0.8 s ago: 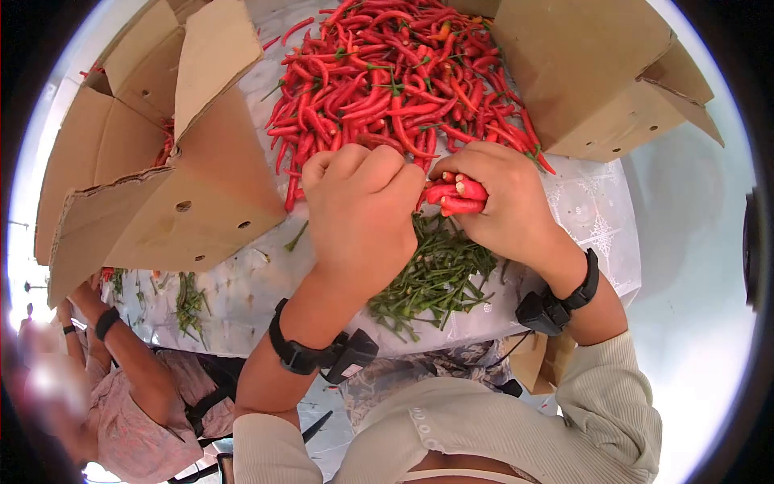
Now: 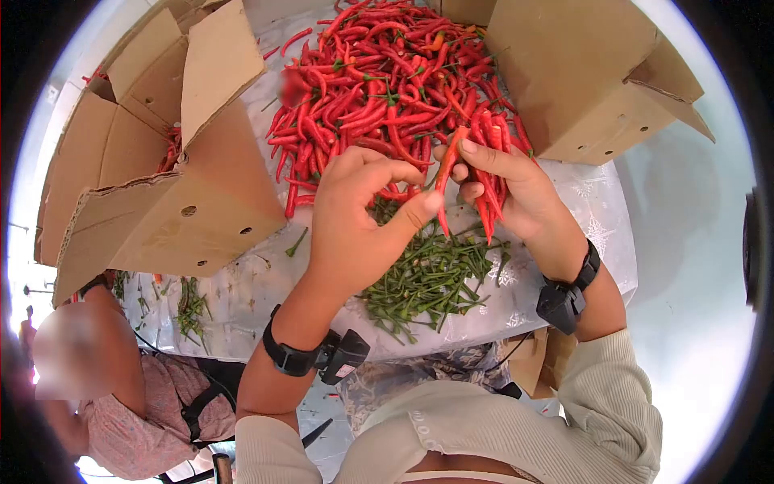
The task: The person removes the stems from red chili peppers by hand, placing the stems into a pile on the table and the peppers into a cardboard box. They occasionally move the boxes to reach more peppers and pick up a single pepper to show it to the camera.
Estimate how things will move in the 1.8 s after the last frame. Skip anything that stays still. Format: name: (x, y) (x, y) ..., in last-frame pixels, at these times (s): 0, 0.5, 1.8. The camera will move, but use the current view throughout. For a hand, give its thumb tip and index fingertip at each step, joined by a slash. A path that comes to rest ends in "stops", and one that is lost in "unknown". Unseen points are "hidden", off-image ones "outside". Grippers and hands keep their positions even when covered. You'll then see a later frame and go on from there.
bunch of red chili peppers: (489, 175) (493, 169) (448, 195)
orange-red chili pepper: (449, 161) (419, 144) hidden
red chili pepper: hidden (434, 205) (403, 192)
left hand: (432, 204)/(410, 183) (406, 185)/(385, 166) (397, 202)/(395, 185)
right hand: (467, 138)/(452, 134) (470, 130)/(461, 124) (447, 212)/(436, 182)

